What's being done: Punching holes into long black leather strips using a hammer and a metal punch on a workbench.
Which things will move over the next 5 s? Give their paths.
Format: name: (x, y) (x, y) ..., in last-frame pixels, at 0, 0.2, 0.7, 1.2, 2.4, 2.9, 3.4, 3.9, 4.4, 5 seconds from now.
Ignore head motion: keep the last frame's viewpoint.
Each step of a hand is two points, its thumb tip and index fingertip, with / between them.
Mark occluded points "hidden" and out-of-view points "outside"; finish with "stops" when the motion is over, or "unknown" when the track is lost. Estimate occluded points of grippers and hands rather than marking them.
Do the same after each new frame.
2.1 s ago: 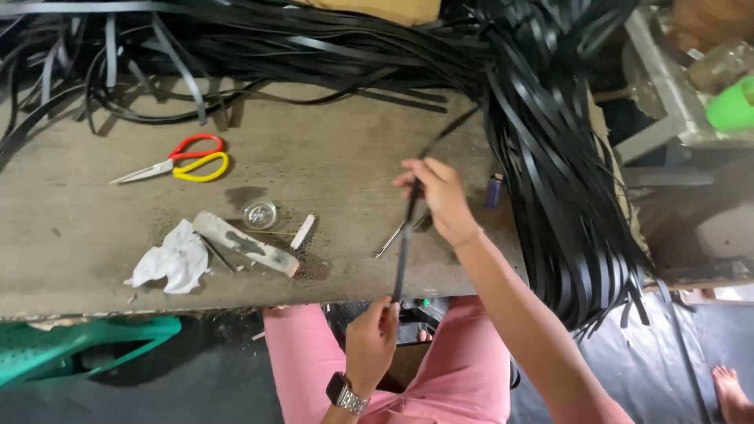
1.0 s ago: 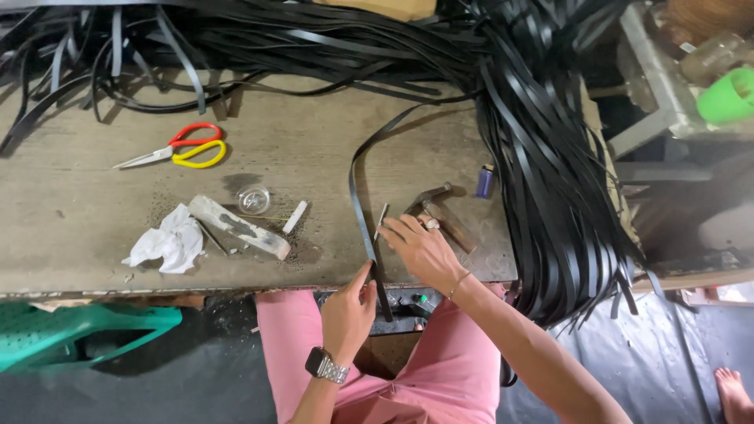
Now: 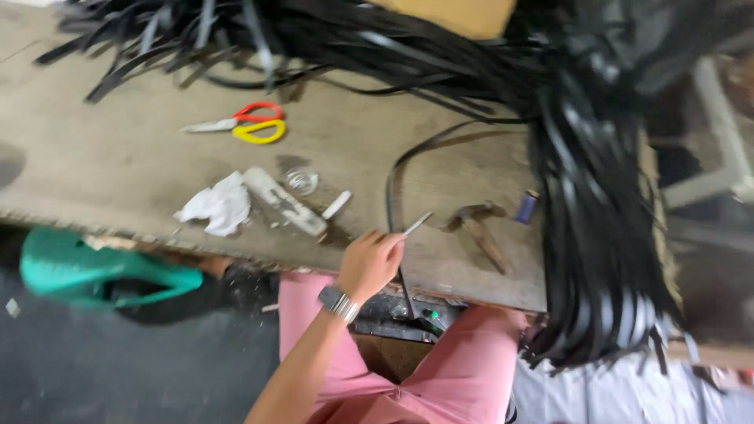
long black leather strip: (390, 183) (390, 182) (390, 186) (391, 188) (387, 186) (387, 182) (401, 178) stops
thin metal punch: (416, 225) (418, 220) (413, 218) (416, 219) (410, 215) (380, 218) (388, 227) (391, 228) stops
left hand: (400, 245)/(406, 240) (407, 239)/(410, 235) (406, 239)/(408, 237) (407, 239)/(409, 238) (383, 228)/(389, 219) (381, 222)/(384, 222) (385, 225)/(388, 223) (388, 226)/(390, 225) (392, 229)/(392, 228) (393, 230)/(394, 228)
right hand: (407, 250)/(406, 238) (394, 247)/(391, 237) (443, 234)/(440, 229) (464, 226)/(459, 225) (408, 233)/(415, 237) (396, 248)/(391, 238) (397, 271)/(403, 237) stops

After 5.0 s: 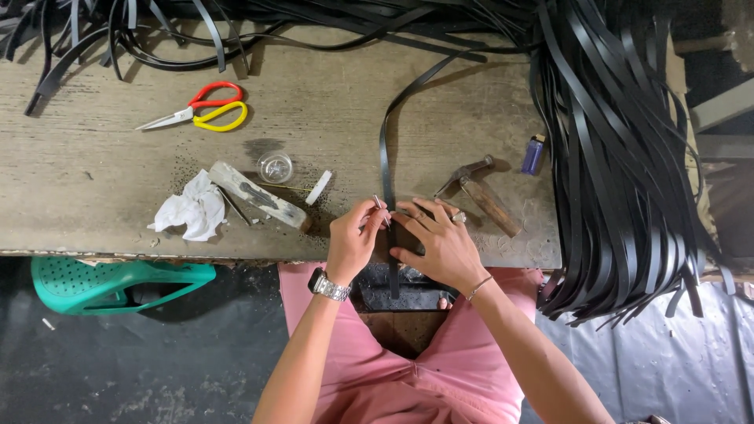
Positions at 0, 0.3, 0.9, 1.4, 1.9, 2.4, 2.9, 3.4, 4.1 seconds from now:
thin metal punch: (382, 210) (381, 210) (387, 212) (388, 212) (388, 210) (387, 209) (386, 209) (394, 215) (395, 217)
wooden-handled hammer: (481, 193) (481, 193) (481, 193) (478, 192) (478, 193) (478, 193) (477, 192) (480, 194) (451, 218)
left hand: (381, 210)/(383, 207) (380, 210)/(382, 206) (393, 219)/(390, 215) (395, 219)/(390, 218) (392, 218)/(387, 216) (388, 216)/(385, 215) (388, 214)/(384, 212) (396, 222)/(394, 224) (398, 222)/(392, 228)
right hand: (393, 250)/(397, 215) (391, 251)/(396, 216) (392, 250)/(396, 217) (477, 212)/(490, 197) (479, 213)/(492, 197) (479, 213)/(491, 197) (479, 213)/(491, 197) (482, 212)/(495, 203) (446, 244)/(466, 255)

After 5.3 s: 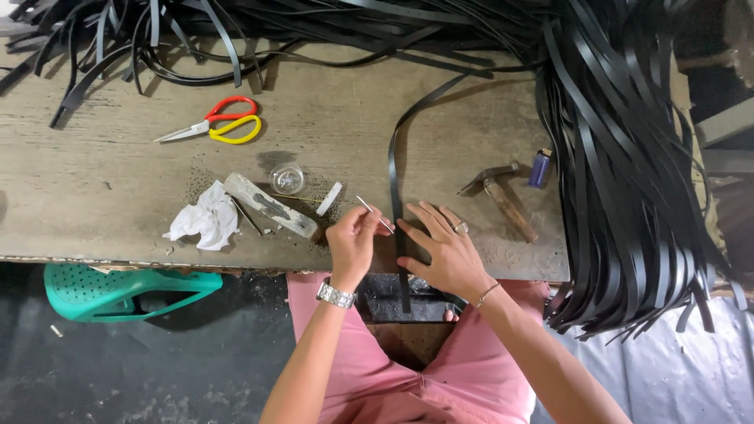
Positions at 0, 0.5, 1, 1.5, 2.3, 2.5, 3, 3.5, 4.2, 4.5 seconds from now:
thin metal punch: (373, 213) (391, 217) (396, 220) (404, 225) (404, 229) (403, 227) (401, 224) (386, 214) (395, 218) (400, 224)
wooden-handled hammer: (502, 199) (502, 199) (502, 199) (499, 195) (438, 223) (474, 205) (491, 201) stops
left hand: (374, 211)/(381, 217) (392, 219)/(395, 223) (399, 223)/(399, 228) (406, 231)/(403, 230) (402, 232)/(402, 235) (404, 231)/(401, 233) (404, 229)/(401, 234) (387, 216)/(390, 219) (401, 225)/(400, 227) (402, 230)/(401, 228)
right hand: (396, 259)/(401, 226) (397, 263)/(407, 232) (398, 265)/(403, 226) (497, 209)/(517, 202) (443, 253)/(463, 258) (469, 226)/(482, 224) (399, 247)/(401, 213) (396, 259)/(403, 229) (414, 239)/(414, 213) (491, 214)/(507, 204)

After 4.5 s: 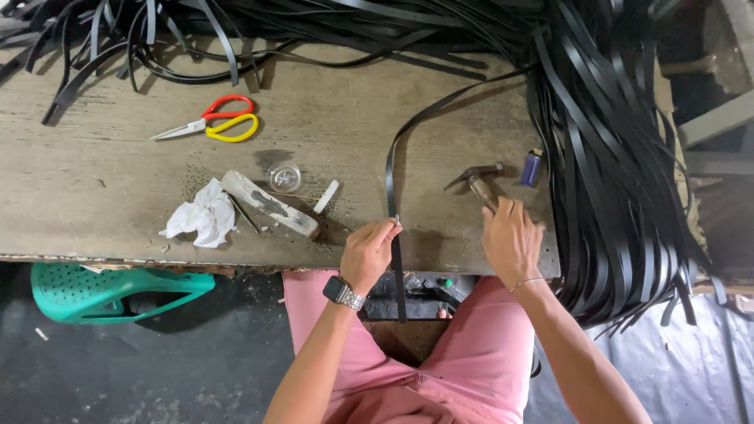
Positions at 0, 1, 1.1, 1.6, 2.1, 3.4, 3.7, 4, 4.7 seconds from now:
long black leather strip: (390, 160) (390, 160) (390, 160) (392, 159) (396, 160) (399, 155) (399, 155) (399, 155) (406, 158)
thin metal punch: (397, 221) (396, 223) (396, 222) (379, 208) (385, 213) (400, 225) (400, 224) (399, 221) (380, 209)
wooden-handled hammer: (484, 193) (459, 202) (475, 196) (478, 192) (478, 192) (449, 216) (444, 217) (479, 191) (483, 187)
left hand: (399, 228)/(398, 226) (396, 226)/(396, 224) (398, 226)/(398, 223) (387, 216)/(390, 227) (389, 218)/(392, 223) (398, 227)/(398, 227) (397, 229)/(398, 226) (398, 226)/(400, 224) (382, 212)/(386, 217)
right hand: (485, 212)/(501, 203) (456, 222)/(471, 216) (473, 210)/(484, 191) (389, 255)/(394, 221) (391, 267)/(399, 224) (456, 244)/(468, 246) (447, 241)/(465, 252) (483, 210)/(493, 191) (397, 255)/(402, 226)

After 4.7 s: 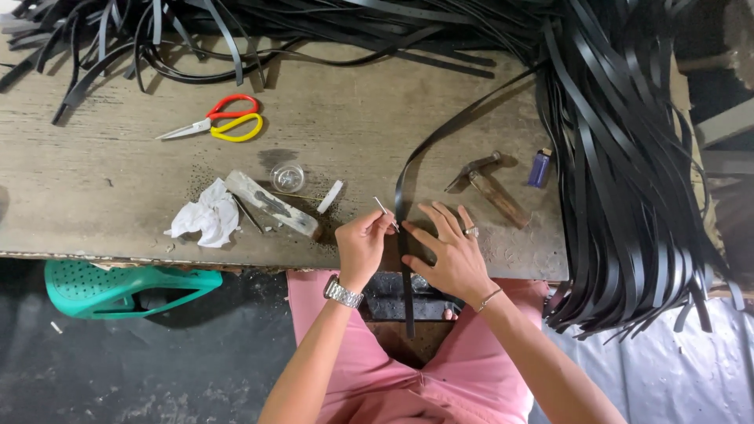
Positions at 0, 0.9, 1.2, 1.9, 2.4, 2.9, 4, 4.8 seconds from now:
thin metal punch: (384, 211) (403, 219) (404, 219) (404, 220) (401, 217) (387, 206) (403, 219) (400, 212)
wooden-handled hammer: (490, 188) (487, 187) (451, 215) (468, 201) (485, 194) (485, 194) (434, 217) (484, 193)
left hand: (386, 214)/(391, 219) (405, 225)/(405, 222) (404, 226)/(404, 224) (403, 227)/(404, 224) (402, 222)/(404, 223) (391, 209)/(396, 215) (400, 221)/(403, 218) (401, 220)/(403, 219)
right hand: (402, 257)/(407, 228) (487, 206)/(503, 195) (449, 239)/(465, 244) (468, 217)/(482, 203) (401, 247)/(403, 219) (399, 253)/(404, 225) (433, 241)/(450, 243) (483, 209)/(496, 194)

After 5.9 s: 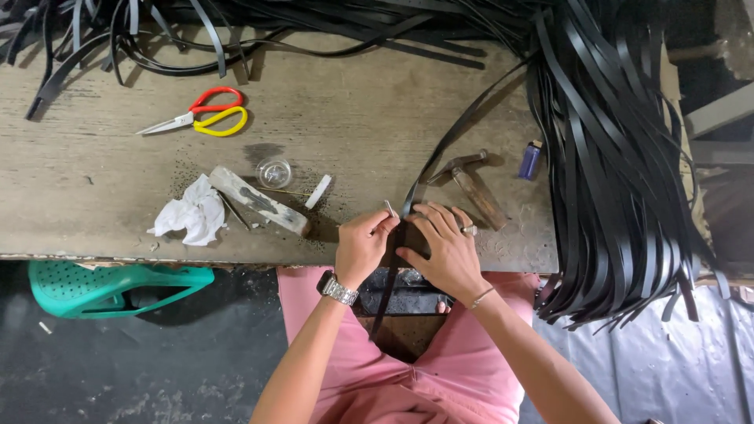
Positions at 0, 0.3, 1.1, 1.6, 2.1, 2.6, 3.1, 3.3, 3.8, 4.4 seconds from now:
long black leather strip: (429, 165) (427, 163) (424, 154) (395, 151) (399, 156) stops
right hand: (398, 249)/(413, 220) (393, 251)/(406, 208) (402, 192)/(417, 193) (392, 188)/(399, 183) (399, 250)/(401, 220) stops

